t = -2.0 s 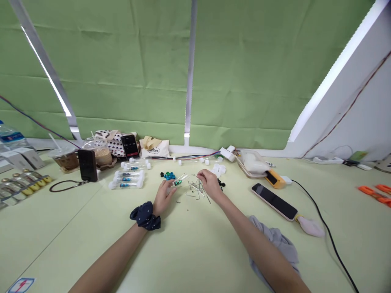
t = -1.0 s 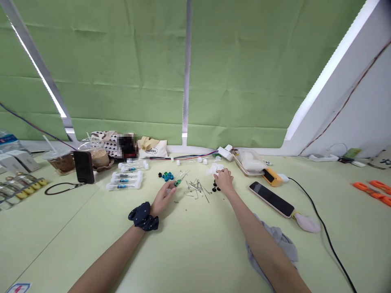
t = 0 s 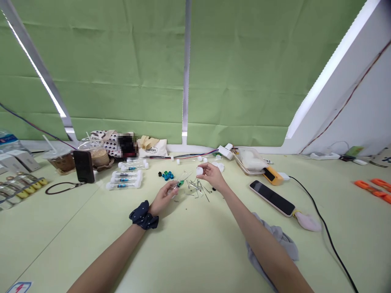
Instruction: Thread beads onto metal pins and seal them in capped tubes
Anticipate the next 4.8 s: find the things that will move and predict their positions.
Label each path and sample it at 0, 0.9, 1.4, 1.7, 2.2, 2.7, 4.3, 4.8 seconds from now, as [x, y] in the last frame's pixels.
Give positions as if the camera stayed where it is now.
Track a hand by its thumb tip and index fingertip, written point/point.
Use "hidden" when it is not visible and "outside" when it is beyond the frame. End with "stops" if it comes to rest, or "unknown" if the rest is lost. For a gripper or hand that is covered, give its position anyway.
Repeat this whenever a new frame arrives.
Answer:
clear tube with green bead: [180, 184] [182, 190] [182, 190] [181, 190] [149, 170] [133, 168] [135, 171] [135, 171]
white tube cap: [199, 171] [195, 182] [194, 182] [193, 183] [165, 166] [145, 165] [149, 171] [149, 171]
left hand: [177, 189]/[180, 183] [180, 194]/[183, 187] [179, 194]/[183, 189] [179, 194]/[182, 190] [151, 174]/[151, 166] [131, 170]/[132, 164] unknown
right hand: [198, 177]/[199, 167] [196, 188]/[191, 179] [194, 188]/[189, 180] [193, 190]/[189, 183] [192, 181]/[191, 169] [194, 183]/[191, 184] [193, 165]/[191, 159] [194, 169]/[193, 165]

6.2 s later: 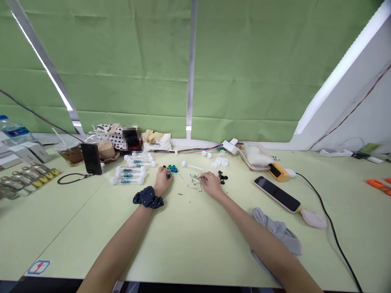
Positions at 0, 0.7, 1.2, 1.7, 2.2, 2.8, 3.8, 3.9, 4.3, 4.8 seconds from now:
blue bead: [169, 175] [182, 182] [184, 184] [180, 180] [175, 176] stops
thin metal pin: hidden [197, 179] [193, 181] [192, 181] [179, 176] hidden [179, 177] stops
left hand: [171, 176]/[172, 173] [187, 186]/[183, 183] [191, 188]/[186, 185] [192, 186]/[194, 185] [177, 172]/[178, 173] stops
right hand: [202, 181]/[200, 179] [201, 176]/[199, 178] [197, 178]/[195, 180] [195, 180]/[191, 181] [193, 188]/[195, 188] [201, 175]/[199, 176] [200, 183]/[196, 184] [199, 181]/[195, 181] [196, 181]/[193, 183] [196, 181]/[192, 183]

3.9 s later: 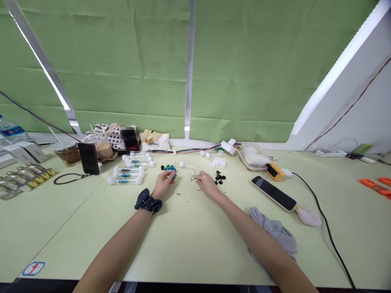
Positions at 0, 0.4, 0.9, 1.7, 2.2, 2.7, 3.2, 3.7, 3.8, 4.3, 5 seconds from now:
blue bead: [173, 177] [174, 177] [173, 178] [178, 179] [183, 179] [184, 181] [184, 182] stops
thin metal pin: [178, 177] [178, 177] [178, 176] [181, 175] [183, 174] [183, 176] stops
left hand: [175, 173]/[177, 174] [176, 173]/[177, 174] [176, 174]/[177, 174] [178, 175]/[180, 173] [183, 182]/[186, 178] [185, 184]/[187, 180] [186, 185]/[185, 182] stops
right hand: [197, 181]/[193, 181] [194, 181]/[191, 182] [194, 181]/[190, 182] [194, 181]/[191, 182] [191, 179]/[185, 178] [190, 180]/[185, 180] [191, 180]/[189, 181] stops

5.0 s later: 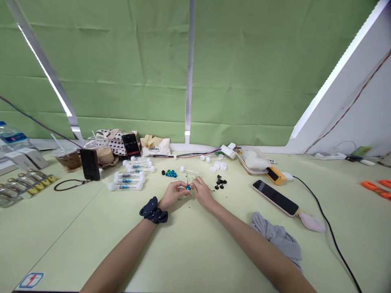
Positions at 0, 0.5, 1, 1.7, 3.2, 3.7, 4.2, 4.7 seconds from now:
right hand: [193, 184]/[192, 189] [194, 185]/[192, 187] [192, 185]/[192, 188] [194, 187]/[192, 189] [193, 188]/[195, 187] [190, 193]/[191, 189] [193, 188]/[195, 185] [194, 184]/[195, 183]

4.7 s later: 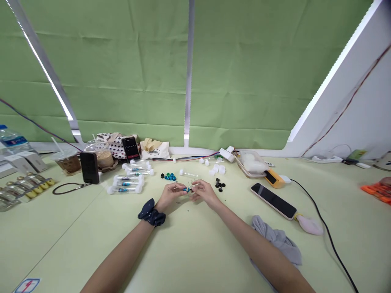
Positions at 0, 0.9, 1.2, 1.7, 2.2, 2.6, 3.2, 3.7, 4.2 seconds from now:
right hand: [193, 188]/[194, 186] [192, 191]/[191, 190] [193, 186]/[192, 189] [192, 185]/[194, 193] [198, 192]/[196, 195] [195, 193]/[192, 191] [189, 189]/[190, 189] [190, 188]/[192, 189] [189, 191]/[191, 192]

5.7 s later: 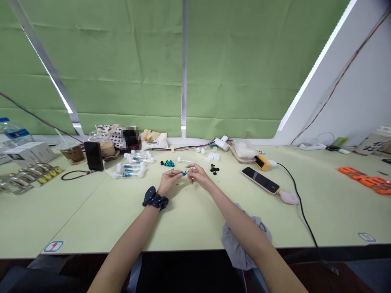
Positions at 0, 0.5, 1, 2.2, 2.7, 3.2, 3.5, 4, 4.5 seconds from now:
left hand: [182, 175]/[181, 173] [183, 176]/[182, 175] [184, 176]/[182, 175] [181, 174]/[180, 173] [181, 173]/[181, 172] [181, 174]/[182, 172] [184, 175]/[184, 174] [183, 174]/[182, 173] [190, 171]/[189, 171]
right hand: [188, 173]/[187, 169] [188, 170]/[187, 170] [187, 170]/[187, 170] [186, 169]/[188, 179] [186, 169]/[188, 180] [187, 168]/[188, 180] [188, 167]/[189, 178] [187, 168]/[188, 180] [188, 168]/[186, 166]

